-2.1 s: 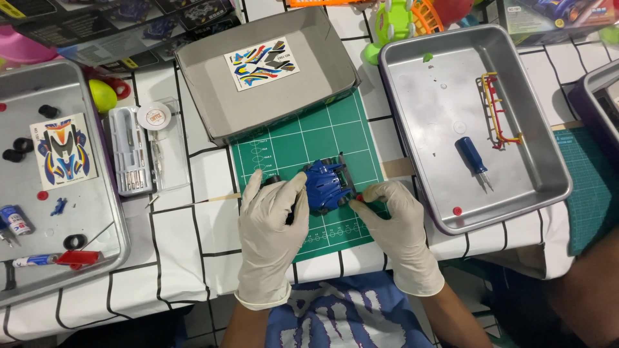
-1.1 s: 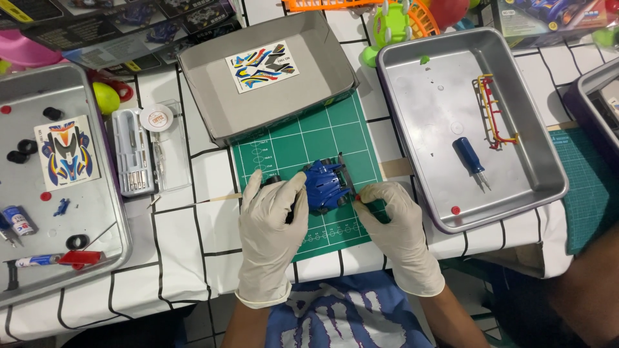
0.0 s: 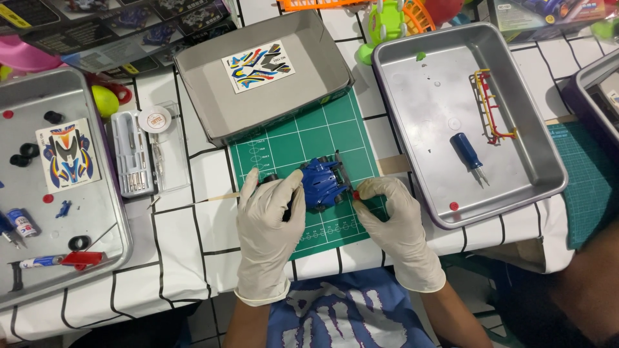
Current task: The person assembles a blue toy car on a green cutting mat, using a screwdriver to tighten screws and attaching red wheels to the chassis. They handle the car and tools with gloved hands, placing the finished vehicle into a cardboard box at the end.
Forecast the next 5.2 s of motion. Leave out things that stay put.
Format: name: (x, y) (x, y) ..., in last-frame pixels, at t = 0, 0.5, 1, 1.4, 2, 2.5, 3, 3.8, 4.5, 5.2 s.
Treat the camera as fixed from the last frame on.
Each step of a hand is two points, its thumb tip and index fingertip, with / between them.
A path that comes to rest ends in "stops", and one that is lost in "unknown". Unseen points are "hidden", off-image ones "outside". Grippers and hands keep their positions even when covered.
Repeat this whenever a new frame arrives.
blue toy car: (308, 189) (308, 189) (307, 189) (308, 189) (315, 191) (315, 191) (305, 189) (295, 187) stops
left hand: (298, 191)/(301, 176) (298, 190)/(301, 175) (298, 191)/(301, 174) (296, 191)/(300, 173) (360, 228)/(374, 212) (363, 238)/(385, 225) (330, 207)/(317, 175) (324, 202)/(310, 171) stops
right hand: (355, 201)/(361, 196) (354, 202)/(360, 196) (354, 202)/(362, 195) (359, 198)/(367, 193) (372, 241)/(380, 232) (364, 244)/(378, 235) (382, 208)/(395, 198) (367, 199)/(372, 197) (364, 198)/(370, 199) (360, 196)/(367, 201)

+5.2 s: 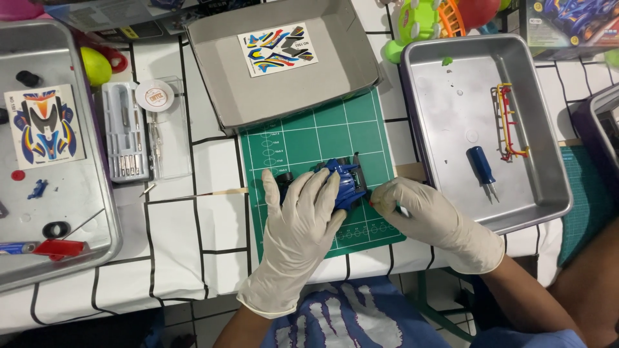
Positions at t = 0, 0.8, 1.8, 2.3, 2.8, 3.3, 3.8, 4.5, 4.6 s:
blue toy car: (320, 191) (320, 191) (321, 192) (335, 198) (335, 202) (328, 202) (324, 198) stops
blue-handled screwdriver: (482, 171) (482, 171) (482, 171) (481, 165) (539, 183) (403, 199) (404, 196) (399, 201) (401, 204)
left hand: (342, 208)/(335, 174) (341, 208)/(336, 175) (343, 210)/(338, 174) (358, 211)/(348, 180) (376, 206)/(364, 177) (365, 216)/(366, 185) stops
right hand: (379, 204)/(388, 210) (380, 204)/(385, 211) (378, 209)/(379, 207) (483, 171)/(492, 162) (540, 188)/(560, 176) (407, 199)/(402, 191) (409, 194)/(401, 188) (378, 206)/(393, 192) (386, 212)/(396, 192)

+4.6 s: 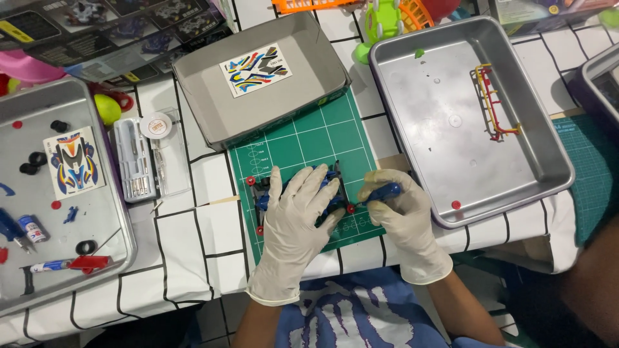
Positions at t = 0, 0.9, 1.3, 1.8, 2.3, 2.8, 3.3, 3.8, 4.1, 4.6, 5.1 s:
blue toy car: (302, 197) (301, 196) (302, 196) (302, 195) (301, 197) (303, 198) (308, 196) (309, 209) stops
blue-handled screwdriver: (381, 194) (378, 196) (380, 197) (384, 195) (381, 199) (479, 141) (464, 158) stops
small red wheel: (351, 209) (351, 209) (351, 209) (351, 209) (351, 209) (351, 209) (351, 209) (348, 239) (345, 243) stops
small red wheel: (456, 205) (456, 205) (456, 205) (456, 205) (456, 205) (456, 205) hidden hidden hidden (368, 201) (357, 192)
left hand: (345, 210)/(339, 181) (346, 209)/(339, 181) (345, 210)/(338, 181) (346, 210)/(339, 181) (346, 210)/(339, 182) (351, 216)/(336, 181) (353, 215)/(326, 171) (339, 241)/(335, 190) (337, 241)/(333, 194) (355, 238)/(335, 201) (347, 227)/(333, 193)
right hand: (363, 203)/(371, 183) (372, 196)/(367, 186) (369, 197)/(369, 190) (375, 202)/(377, 184) (367, 204)/(369, 192) (466, 148)/(480, 143) (462, 202)/(465, 194) (472, 196)/(450, 184) (375, 213)/(362, 191) (373, 207)/(357, 182) (359, 198)/(357, 181)

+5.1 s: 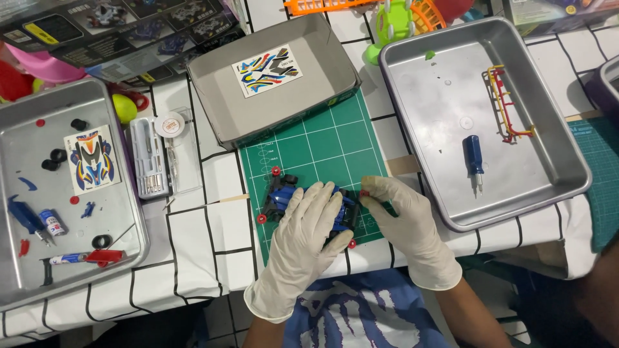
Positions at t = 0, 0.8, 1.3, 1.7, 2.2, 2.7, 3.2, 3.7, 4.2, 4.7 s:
right hand: (366, 199)/(364, 183) (370, 198)/(363, 182) (414, 230)/(411, 224) (455, 155)/(448, 150) (458, 151)/(440, 146) (384, 208)/(386, 202) (367, 188)/(372, 187) (365, 188)/(370, 191) stops

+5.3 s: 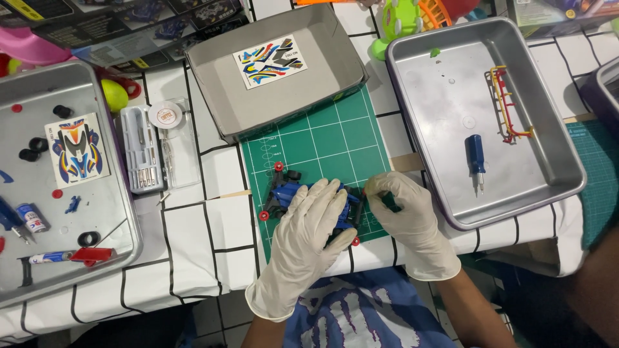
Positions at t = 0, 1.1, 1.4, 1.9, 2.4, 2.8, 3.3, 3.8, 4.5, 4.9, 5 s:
blue-handled screwdriver: (475, 159) (475, 159) (475, 159) (475, 159) (475, 159) (475, 159) (475, 159) (478, 155) (415, 180) (410, 175) (410, 174)
left hand: (357, 226)/(344, 192) (355, 227)/(345, 193) (356, 226)/(346, 192) (356, 226)/(345, 193) (356, 227)/(346, 192) (355, 227)/(345, 192) (358, 227)/(346, 193) (367, 236)/(350, 199) (361, 231)/(352, 199) stops
right hand: (375, 189)/(374, 195) (370, 190)/(370, 194) (371, 191)/(369, 191) (374, 191)/(368, 191) (384, 193)/(373, 183) (370, 192)/(365, 186) (373, 194)/(370, 183) (476, 150)/(483, 173) (411, 181)/(414, 160) (411, 179)/(411, 155) (409, 179)/(408, 155)

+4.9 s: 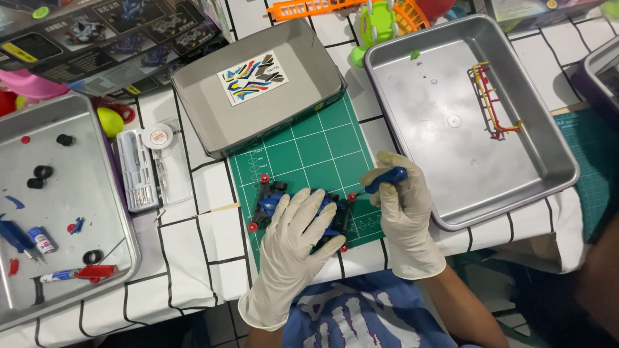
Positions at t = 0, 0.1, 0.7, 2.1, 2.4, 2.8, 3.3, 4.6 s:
blue toy car: (301, 214) (301, 213) (300, 214) (300, 215) (303, 216) (310, 228) (304, 224) (321, 186)
blue-handled screwdriver: (385, 180) (384, 179) (374, 178) (374, 175) (383, 180) (466, 158) (459, 163) (459, 163)
gray cardboard box: (259, 87) (259, 87) (259, 87) (259, 87) (259, 87) (259, 87) (259, 87) (298, 168)
left hand: (344, 234)/(332, 206) (343, 233)/(332, 207) (341, 233)/(330, 207) (342, 236)/(332, 208) (345, 239)/(334, 210) (340, 253)/(322, 217) (288, 257)/(235, 204) (252, 242)/(226, 211)
right hand: (385, 184)/(386, 160) (384, 184)/(383, 160) (360, 186)/(360, 170) (363, 185)/(359, 174) (373, 187)/(379, 177) (466, 167)/(465, 164) (331, 260)/(339, 202) (352, 215)/(323, 149)

